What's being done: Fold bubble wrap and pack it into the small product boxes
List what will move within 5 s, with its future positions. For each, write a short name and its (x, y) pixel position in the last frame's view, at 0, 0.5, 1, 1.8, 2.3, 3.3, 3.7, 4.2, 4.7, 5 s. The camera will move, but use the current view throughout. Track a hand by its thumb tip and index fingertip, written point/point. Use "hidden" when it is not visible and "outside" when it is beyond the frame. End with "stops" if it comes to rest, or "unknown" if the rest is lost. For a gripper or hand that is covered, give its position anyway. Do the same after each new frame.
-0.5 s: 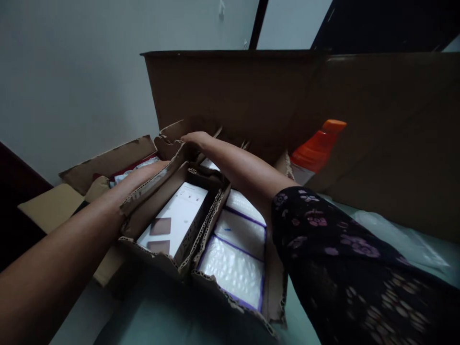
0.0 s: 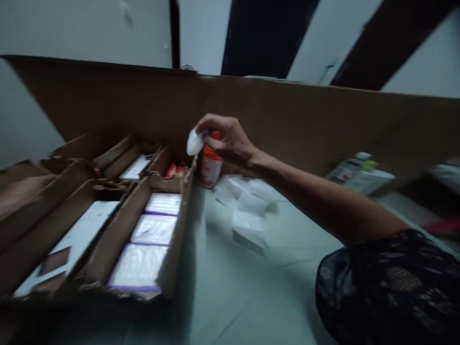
cardboard box of purple-edged tissue packs: (144, 241) (144, 241) (144, 241) (255, 279) (240, 281) (254, 230) (267, 228) (275, 229) (294, 215) (296, 218)
rectangular bubble wrap sheet: hidden hidden hidden hidden (292, 195) (265, 179) (368, 236) (328, 306) (328, 306) (333, 302)
long bubble wrap strip: (249, 225) (249, 225) (250, 230) (287, 211) (287, 211) hidden hidden hidden hidden hidden
folded bubble wrap piece: (195, 142) (263, 189) (264, 191) (264, 191) hidden hidden hidden hidden hidden hidden
curled bubble wrap piece: hidden (258, 169) (277, 180) (273, 176) stops
right hand: (205, 134)/(196, 134) (283, 198)/(271, 193) (261, 214)/(258, 213) (314, 237)/(303, 228) (332, 327)/(303, 273) (266, 183)/(263, 177) (367, 249)/(353, 241) (336, 276)/(321, 257) (316, 239)/(304, 229) (328, 266)/(322, 257)

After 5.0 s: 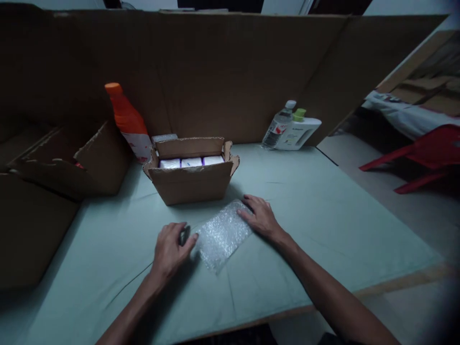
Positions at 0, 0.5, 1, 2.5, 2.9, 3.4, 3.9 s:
rectangular bubble wrap sheet: (224, 235) (199, 250) (193, 248) (186, 140) (190, 157) (193, 161) (194, 161)
left hand: (192, 233)/(186, 226) (165, 237)/(165, 224) (185, 260)/(185, 237) (152, 146)/(160, 138) (169, 154)/(173, 156) (167, 167)/(174, 167) (183, 148)/(178, 157)
right hand: (238, 209)/(238, 203) (233, 244)/(231, 222) (204, 256)/(198, 234) (222, 129)/(210, 123) (217, 154)/(211, 157) (219, 158)/(214, 161) (217, 154)/(209, 160)

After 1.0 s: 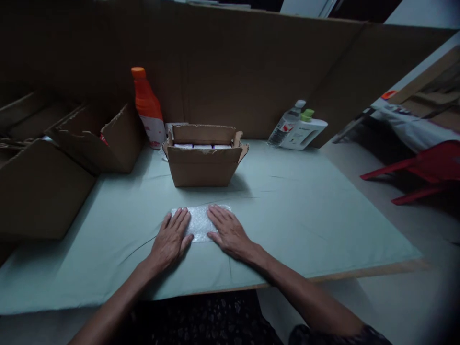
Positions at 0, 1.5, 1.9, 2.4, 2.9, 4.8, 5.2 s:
rectangular bubble wrap sheet: (201, 223) (212, 120) (207, 141) (209, 145) (212, 144) hidden hidden
left hand: (191, 234)/(192, 215) (177, 126)/(183, 121) (186, 138)/(189, 141) (182, 150)/(188, 152) (202, 132)/(195, 141) (233, 189)/(222, 177) (244, 211)/(241, 207)
right hand: (209, 233)/(204, 213) (240, 117)/(229, 111) (229, 143)/(222, 146) (231, 147)/(225, 150) (230, 142)/(222, 147) unknown

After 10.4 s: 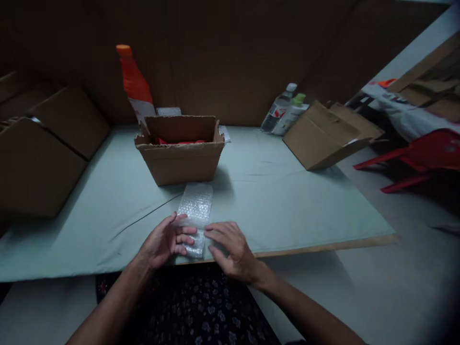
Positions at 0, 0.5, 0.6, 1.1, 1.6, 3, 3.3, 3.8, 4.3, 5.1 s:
cardboard box of red snack packets: (180, 150) (180, 150) (180, 150) (180, 150) (180, 150) (186, 151) (185, 150) (186, 142) (193, 143) (170, 173)
long bubble wrap strip: (194, 218) (192, 213) (191, 217) (187, 217) (187, 210) (195, 110) (184, 153) (188, 145) (195, 146) (177, 178)
left hand: (180, 212)/(189, 216) (173, 251)/(180, 232) (176, 245)/(183, 232) (175, 244)/(182, 230) (172, 223)/(167, 212) (158, 174)/(166, 167) (158, 172)/(166, 165) (149, 167)/(137, 146) (174, 167)/(164, 156) (141, 198)/(136, 198)
right hand: (211, 246)/(200, 233) (200, 240)/(192, 237) (203, 239)/(195, 233) (197, 236)/(191, 232) (194, 225)/(189, 218) (208, 123)/(204, 117) (197, 152)/(202, 156) (220, 130)/(216, 131) (220, 160)/(221, 159) (203, 192)/(206, 160)

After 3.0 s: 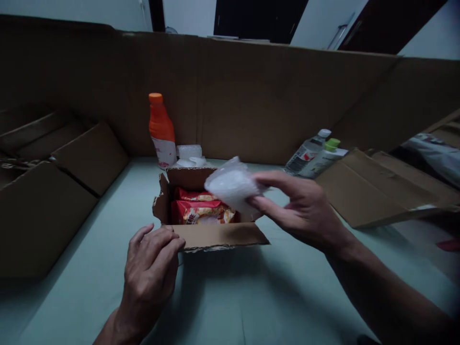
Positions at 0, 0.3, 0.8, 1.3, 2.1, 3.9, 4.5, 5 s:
cardboard box of purple-edged tissue packs: (377, 190) (377, 190) (377, 190) (377, 190) (377, 190) (377, 190) (387, 197) (380, 195)
cardboard box of red snack packets: (207, 211) (207, 210) (209, 203) (216, 199) (183, 235) (428, 291) (358, 265) (355, 264)
long bubble wrap strip: (234, 186) (205, 215) (212, 208) (218, 203) (193, 244) hidden (340, 277) (340, 277)
left hand: (172, 247)/(184, 242) (172, 245)/(185, 239) (161, 236)/(152, 213) (191, 233)/(180, 211) (145, 273)/(139, 264) (243, 289)/(235, 268) (280, 251)/(260, 229) (270, 251)/(253, 233)
right hand: (247, 198)/(240, 186) (220, 211)/(226, 219) (254, 196)/(247, 193) (247, 223)/(247, 218) (225, 267)/(228, 217) (429, 334)/outside (406, 227)/(419, 226) (373, 222)/(387, 224)

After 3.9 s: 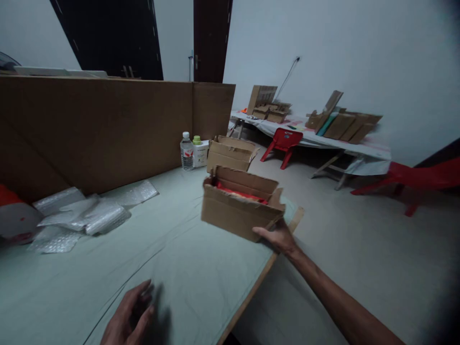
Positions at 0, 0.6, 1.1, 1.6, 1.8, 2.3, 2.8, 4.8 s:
cardboard box of red snack packets: (241, 205) (201, 223) (203, 225) (201, 221) (200, 221) (277, 201) (268, 185) (254, 184)
left hand: (150, 299)/(149, 283) (176, 238)/(164, 230) (173, 242)/(163, 236) (169, 242)/(161, 238) (175, 242)/(166, 239) (198, 259)/(193, 246) (183, 280)/(185, 268) outside
right hand: (253, 226)/(262, 205) (242, 172)/(247, 168) (231, 177)/(238, 175) (248, 243)/(238, 201) (235, 259)/(241, 209) (283, 222)/(298, 207) (269, 213)/(276, 202) (123, 324)/(104, 292)

